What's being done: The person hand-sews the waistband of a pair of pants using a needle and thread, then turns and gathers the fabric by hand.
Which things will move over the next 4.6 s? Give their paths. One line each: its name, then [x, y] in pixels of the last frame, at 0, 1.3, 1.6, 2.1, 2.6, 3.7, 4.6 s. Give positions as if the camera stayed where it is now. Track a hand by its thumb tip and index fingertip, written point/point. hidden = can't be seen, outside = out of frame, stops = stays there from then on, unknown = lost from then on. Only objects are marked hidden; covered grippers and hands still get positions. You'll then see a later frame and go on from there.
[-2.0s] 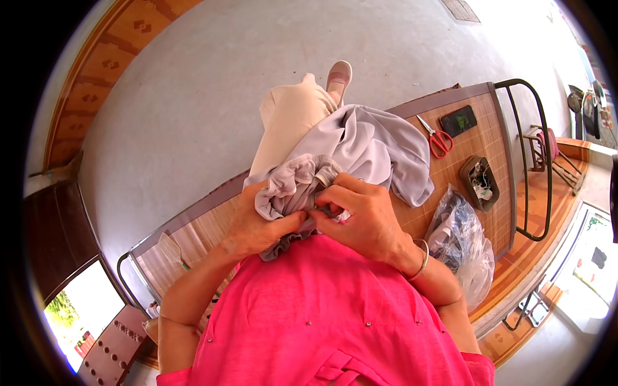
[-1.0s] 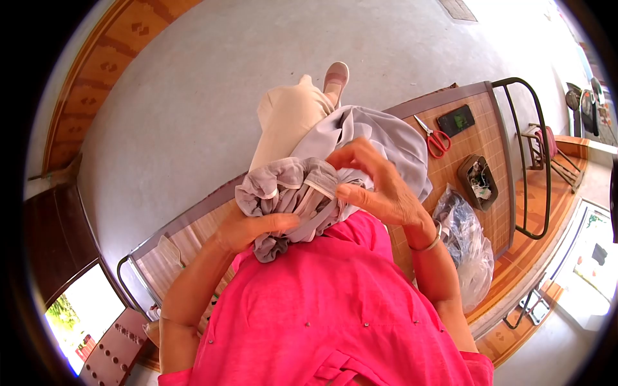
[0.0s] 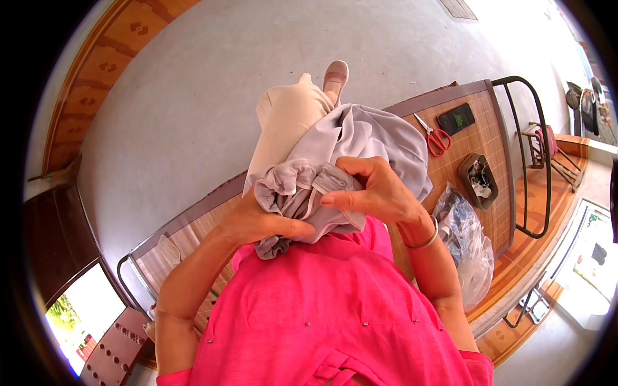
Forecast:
light gray pants: [328, 164] [330, 162] [330, 161] [335, 161] [336, 158] [320, 158] [313, 163]
left hand: [311, 232]/[309, 183] [309, 206]/[308, 168] [315, 213]/[310, 171] [310, 214]/[310, 178] [309, 211]/[311, 192] [267, 211]/[275, 194] [261, 208]/[266, 193]
right hand: [325, 202]/[342, 194] [329, 203]/[326, 190] [326, 198]/[329, 189] [339, 197]/[339, 189] [331, 208]/[332, 190] [300, 213]/[296, 209] [298, 228]/[296, 226]

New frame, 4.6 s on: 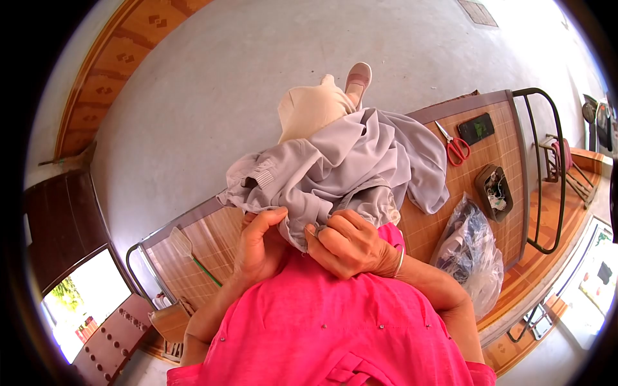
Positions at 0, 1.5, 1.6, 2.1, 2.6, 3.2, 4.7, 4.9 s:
left hand: [280, 211]/[286, 196] [291, 214]/[284, 183] [291, 213]/[285, 180] [293, 196]/[290, 172] [283, 208]/[289, 184] [278, 201]/[281, 169] [312, 204]/[313, 185] [312, 204]/[310, 182]
right hand: [317, 234]/[315, 232] [327, 236]/[325, 212] [329, 235]/[331, 200] [355, 240]/[350, 214] [361, 194]/[353, 187] [345, 202]/[351, 202] [344, 179]/[348, 190] [341, 178]/[344, 189]

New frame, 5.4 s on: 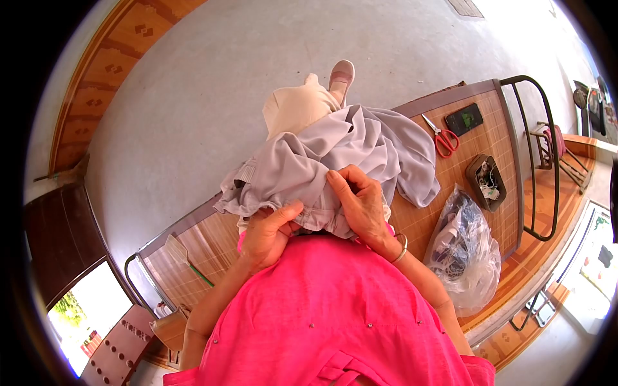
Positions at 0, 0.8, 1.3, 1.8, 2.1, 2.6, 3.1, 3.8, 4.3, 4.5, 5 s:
light gray pants: [324, 164] [332, 165] [345, 164] [350, 162] [352, 159] [348, 163] [349, 164] [351, 165] [348, 161] [346, 162] [339, 161]
sewing needle with thread: hidden [377, 237] [364, 246] [373, 310] [404, 331] [333, 276] hidden hidden hidden hidden hidden
left hand: [295, 203]/[296, 184] [298, 214]/[298, 194] [315, 226]/[329, 190] [311, 172]/[308, 187] [286, 145]/[306, 156] [284, 176]/[296, 176] [292, 178]/[304, 177] [280, 206]/[288, 197] [247, 184]/[252, 180] [240, 187]/[245, 181] [241, 183]/[232, 179]
right hand: [329, 174]/[331, 185] [376, 250]/[367, 209] [378, 270]/[373, 234] [378, 290]/[377, 286] [406, 311]/[405, 308] [351, 280]/[342, 274] [376, 222]/[368, 200] [364, 230]/[369, 214] [365, 201]/[366, 191] [367, 203]/[367, 193] [344, 216]/[343, 203]

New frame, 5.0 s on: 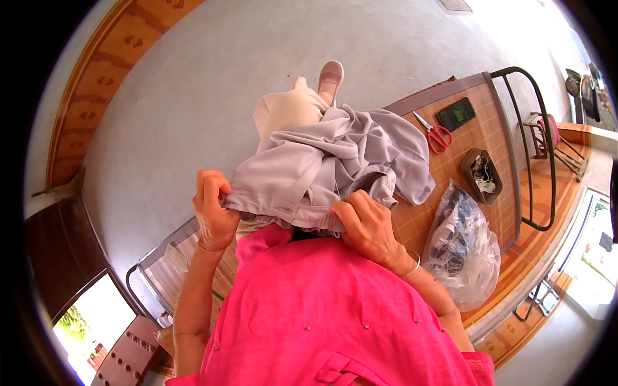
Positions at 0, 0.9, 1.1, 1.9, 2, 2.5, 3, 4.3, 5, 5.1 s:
sewing needle with thread: hidden hidden [323, 242] [311, 259] [309, 261] hidden hidden hidden hidden hidden
left hand: [234, 191]/[225, 188] [244, 185]/[232, 185] [244, 185]/[232, 186] [244, 187]/[233, 188] [244, 188]/[234, 188] [243, 193]/[233, 193] [248, 212]/[241, 206] [270, 200]/[261, 174] [287, 187]/[279, 163] [287, 185]/[282, 161]
right hand: [338, 219]/[335, 206] [344, 246]/[330, 211] [342, 257]/[321, 232] [326, 259]/[311, 253] [326, 260]/[312, 254] [340, 227]/[327, 209] [325, 208]/[320, 193] [318, 214]/[316, 197] [339, 207]/[339, 185] [334, 219]/[334, 191]

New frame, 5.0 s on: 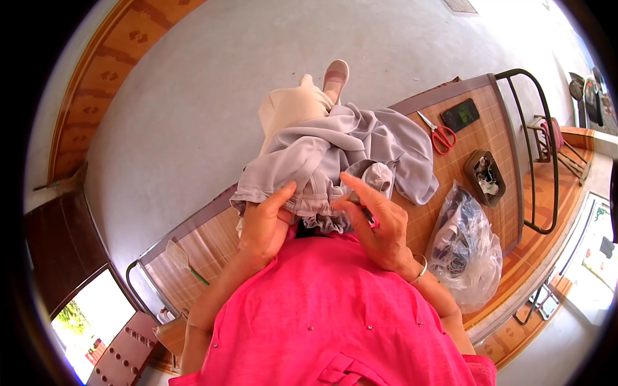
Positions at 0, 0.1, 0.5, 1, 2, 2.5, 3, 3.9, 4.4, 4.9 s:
light gray pants: [331, 162] [332, 163] [337, 160] [330, 153] [291, 174] [303, 172] [301, 168] [315, 166] [315, 165] [310, 170]
left hand: [291, 183]/[283, 159] [291, 181]/[286, 157] [287, 160]/[294, 149] [257, 141]/[272, 128] [227, 152]/[236, 138] [272, 191]/[276, 158] [268, 185]/[275, 162] [275, 186]/[284, 175] [281, 195]/[285, 180] [285, 205]/[280, 179]
right hand: [343, 204]/[344, 181] [338, 216]/[338, 188] [327, 257]/[323, 249] [295, 242]/[287, 233] [294, 171]/[294, 157] [304, 175]/[300, 163] [298, 171]/[310, 161] [306, 196]/[309, 191] [309, 190]/[314, 186] [314, 187]/[316, 176]

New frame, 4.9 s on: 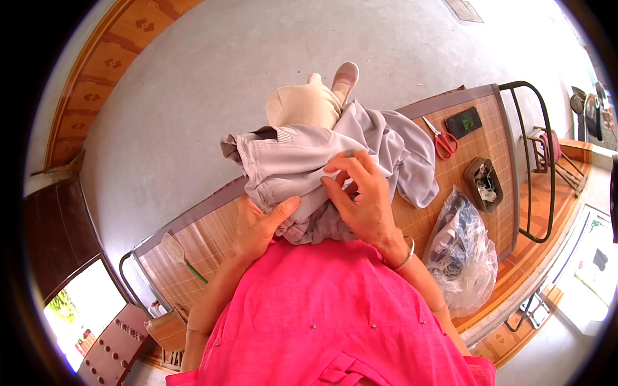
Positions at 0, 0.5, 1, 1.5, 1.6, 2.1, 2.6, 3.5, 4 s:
light gray pants: [323, 166] [329, 168] [329, 166] [323, 160] [323, 159] [325, 155] [326, 150] [322, 146] [321, 144]
left hand: [297, 200]/[291, 174] [280, 180]/[281, 168] [264, 173]/[269, 163] [264, 162]/[268, 152] [264, 163]/[268, 150] [274, 161]/[274, 150] [280, 158]/[277, 145] [275, 164]/[273, 153] [273, 166]/[272, 156]
right hand: [327, 183]/[330, 172] [356, 160]/[365, 154] [374, 133]/[376, 139] [350, 126]/[353, 109] [337, 151]/[335, 131] [312, 198]/[302, 181] [317, 190]/[305, 168] [313, 183]/[295, 163] [316, 181]/[298, 163]

